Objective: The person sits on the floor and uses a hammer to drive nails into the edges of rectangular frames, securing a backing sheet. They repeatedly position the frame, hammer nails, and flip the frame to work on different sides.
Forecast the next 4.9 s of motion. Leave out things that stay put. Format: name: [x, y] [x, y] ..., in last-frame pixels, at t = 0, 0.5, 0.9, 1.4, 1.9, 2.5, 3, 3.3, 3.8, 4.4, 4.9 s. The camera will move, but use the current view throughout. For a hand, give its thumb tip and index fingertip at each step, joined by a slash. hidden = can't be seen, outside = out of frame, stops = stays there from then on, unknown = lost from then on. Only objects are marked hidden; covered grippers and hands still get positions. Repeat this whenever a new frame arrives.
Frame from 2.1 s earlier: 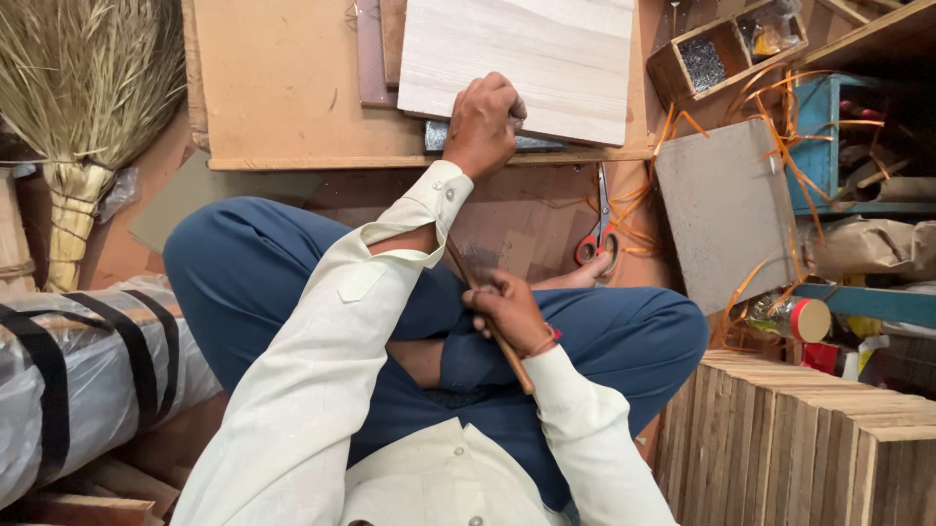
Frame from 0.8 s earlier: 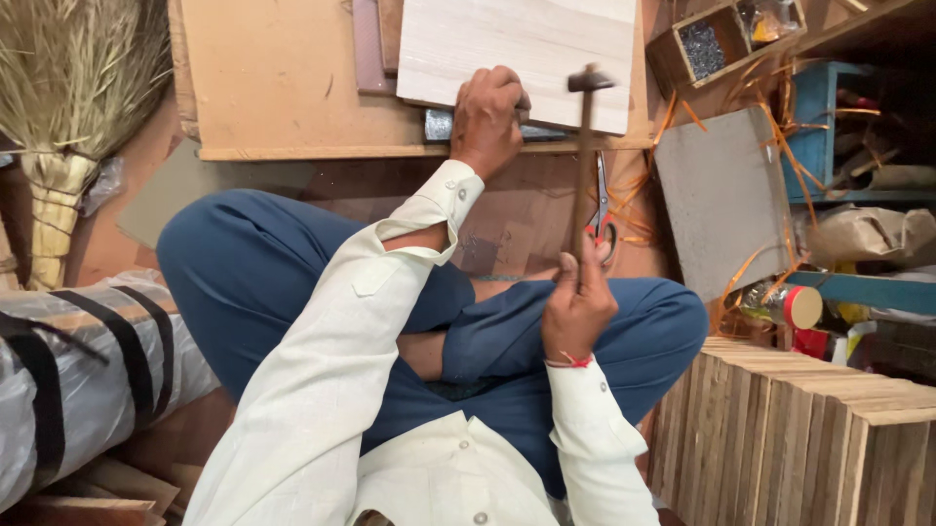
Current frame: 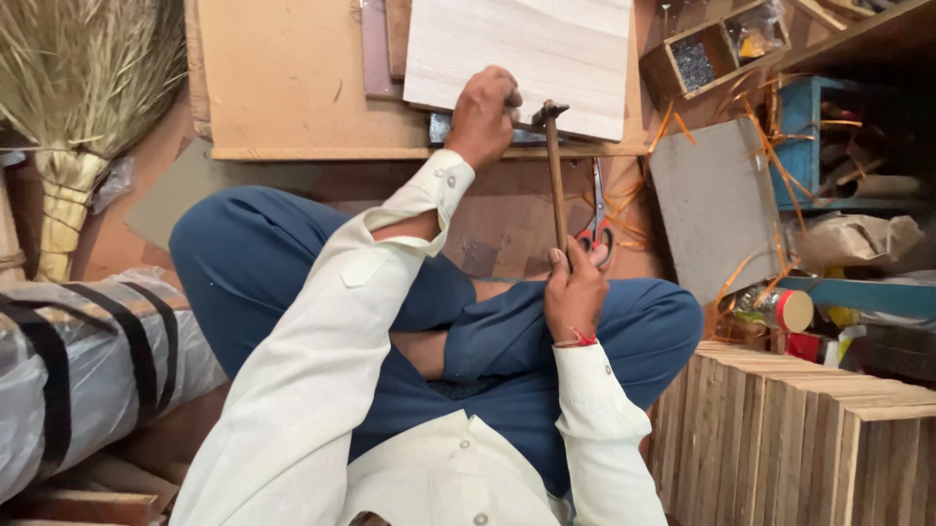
wooden-handled hammer: [557, 187] [562, 176] [625, 159] [569, 184] [562, 186] [564, 182] [561, 214] [540, 210] [539, 213] [570, 210] [566, 212]
right hand: [560, 250]/[565, 234] [560, 251]/[571, 233] [591, 256]/[603, 233] [563, 251]/[569, 238] [558, 251]/[564, 237] [558, 250]/[567, 234] [557, 247]/[544, 230] [537, 246]/[537, 224] [537, 248]/[537, 227] [563, 245]/[561, 225] [558, 245]/[549, 227]

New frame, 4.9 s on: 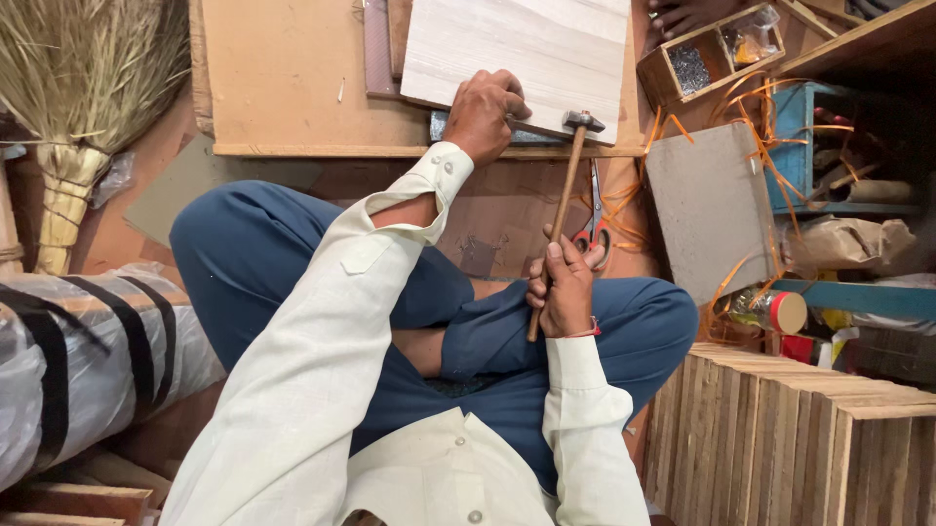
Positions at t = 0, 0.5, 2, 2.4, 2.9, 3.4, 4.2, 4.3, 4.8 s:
wooden-handled hammer: [563, 212] [567, 210] [547, 212] [531, 211] [544, 205] [551, 183] [594, 160] [576, 160] [571, 180]
left hand: [504, 116]/[526, 118] [496, 105]/[500, 107] stops
right hand: [555, 245]/[547, 227] [558, 246]/[562, 227] [541, 249]/[536, 233] [524, 250]/[520, 234] [539, 248]/[534, 232] [554, 249]/[568, 219] [574, 248]/[594, 219] [566, 245]/[584, 217] [562, 253]/[574, 232]

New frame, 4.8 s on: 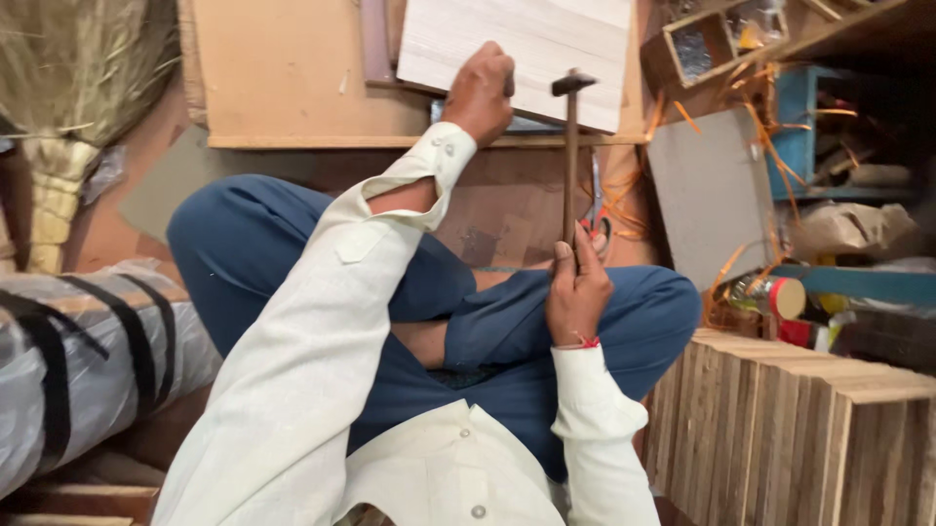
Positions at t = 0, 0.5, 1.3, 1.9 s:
wooden-handled hammer: [570, 168] [459, 279] [473, 274] [473, 274]
pale wood-grain panel: [515, 44] [504, 41] [467, 85] [477, 71]
left hand: [495, 89]/[503, 91] [485, 110]/[492, 110] [325, 53]/[322, 68] [335, 41]/[331, 54]
right hand: [563, 242]/[574, 220] [479, 280]/[474, 274] [572, 145]/[586, 123] [498, 231]/[498, 227]

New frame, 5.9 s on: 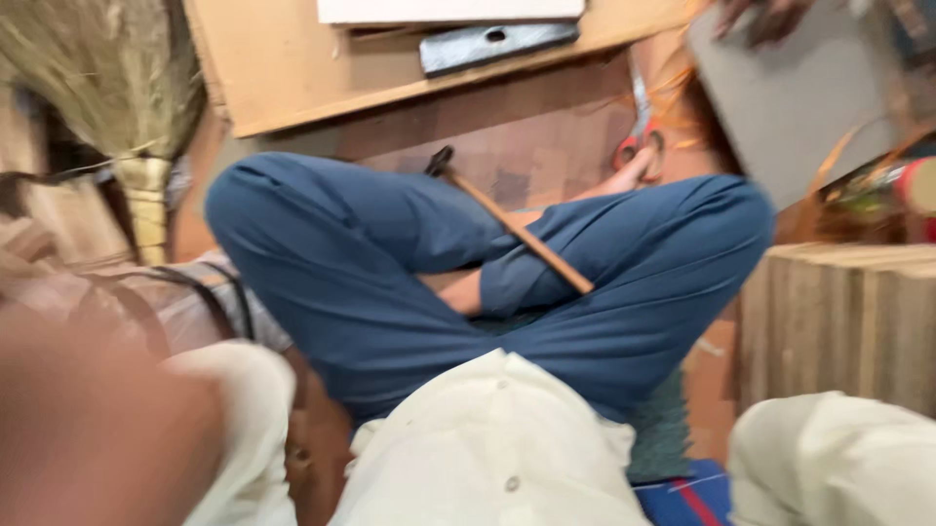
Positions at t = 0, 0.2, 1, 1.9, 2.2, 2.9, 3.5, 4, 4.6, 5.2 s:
wooden-handled hammer: [506, 219] [506, 219] [506, 219] [494, 208] [554, 198] [617, 69] [608, 79] [583, 91] [558, 103] [588, 144]
pale wood-grain panel: [449, 9] [449, 9] [449, 9] outside outside outside outside outside outside outside
left hand: [110, 358]/[26, 315] [536, 136]/[537, 124] [551, 166]/[551, 163] [544, 7]/[553, 8] [549, 21]/[556, 22] [558, 22]/[565, 25] [558, 21]/[565, 22] [526, 15]/[533, 19] [534, 15]/[539, 17] [542, 29]/[543, 18]

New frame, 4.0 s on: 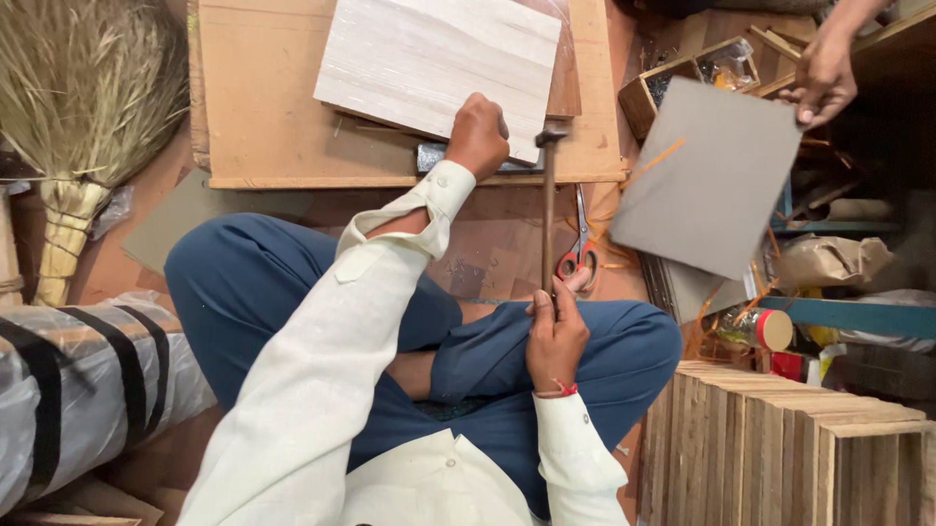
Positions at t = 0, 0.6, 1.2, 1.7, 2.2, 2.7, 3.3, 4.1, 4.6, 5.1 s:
wooden-handled hammer: [548, 219] [529, 225] [545, 260] [483, 295] [470, 304] stops
pale wood-grain panel: [440, 61] [439, 60] [438, 62] [451, 85] [412, 97] [490, 130] [461, 105] [441, 91] [438, 71] [464, 61]
left hand: [494, 132]/[500, 137] [501, 134]/[504, 136] [506, 147]/[509, 140] [492, 177]/[491, 167] [427, 175]/[418, 168] [389, 127]/[397, 126] [410, 160]/[406, 160] [315, 124]/[310, 113] [298, 104]/[301, 104] [250, 97]/[253, 89]
right hand: [542, 293]/[548, 277] [541, 291]/[553, 264] [530, 319]/[528, 301] [470, 297]/[460, 292] [471, 286]/[483, 267] [529, 205]/[542, 179] [500, 209]/[516, 186] [553, 176]/[565, 161] [507, 164]/[515, 147] [476, 158]/[503, 132]

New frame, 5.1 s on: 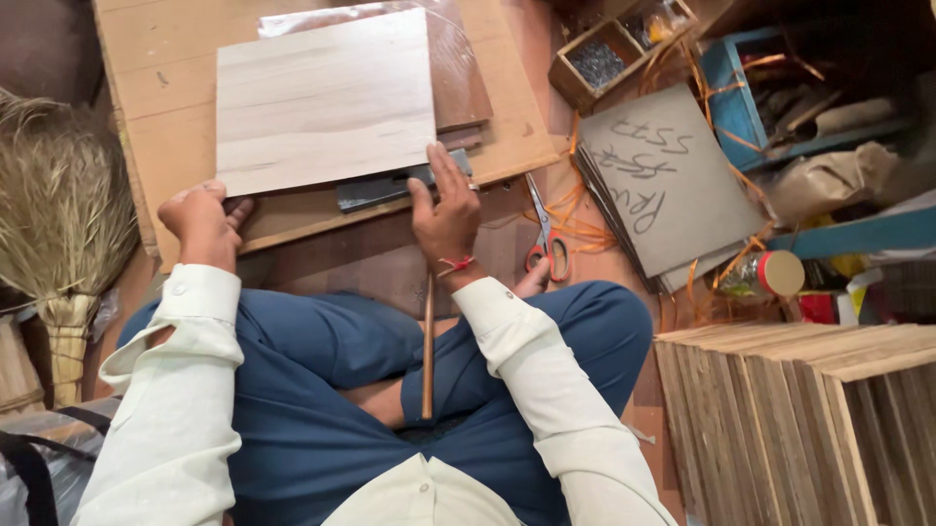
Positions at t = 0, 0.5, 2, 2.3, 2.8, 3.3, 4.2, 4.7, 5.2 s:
wooden-handled hammer: [429, 324] [429, 324] [429, 324] [429, 324] [429, 324] [429, 324] [429, 324] [439, 306] [463, 215]
pale wood-grain panel: [326, 102] [308, 97] [374, 131] [381, 145] [360, 149] [355, 130] [355, 131] [358, 112] [365, 116]
left hand: [215, 181]/[217, 173] [201, 190]/[192, 181] [279, 180]/[273, 182] [338, 191]/[330, 165] [476, 266]/[476, 270] [478, 257]/[483, 249] [441, 148]/[446, 150] [456, 150]/[459, 154] [463, 150]/[468, 154]
right hand: [417, 180]/[433, 148] [387, 184]/[402, 141] [487, 141]/[496, 133] [482, 142]/[490, 136] [471, 143]/[481, 140] [467, 143]/[477, 142] [477, 246]/[489, 233] [462, 303]/[459, 302] [518, 276]/[527, 246]

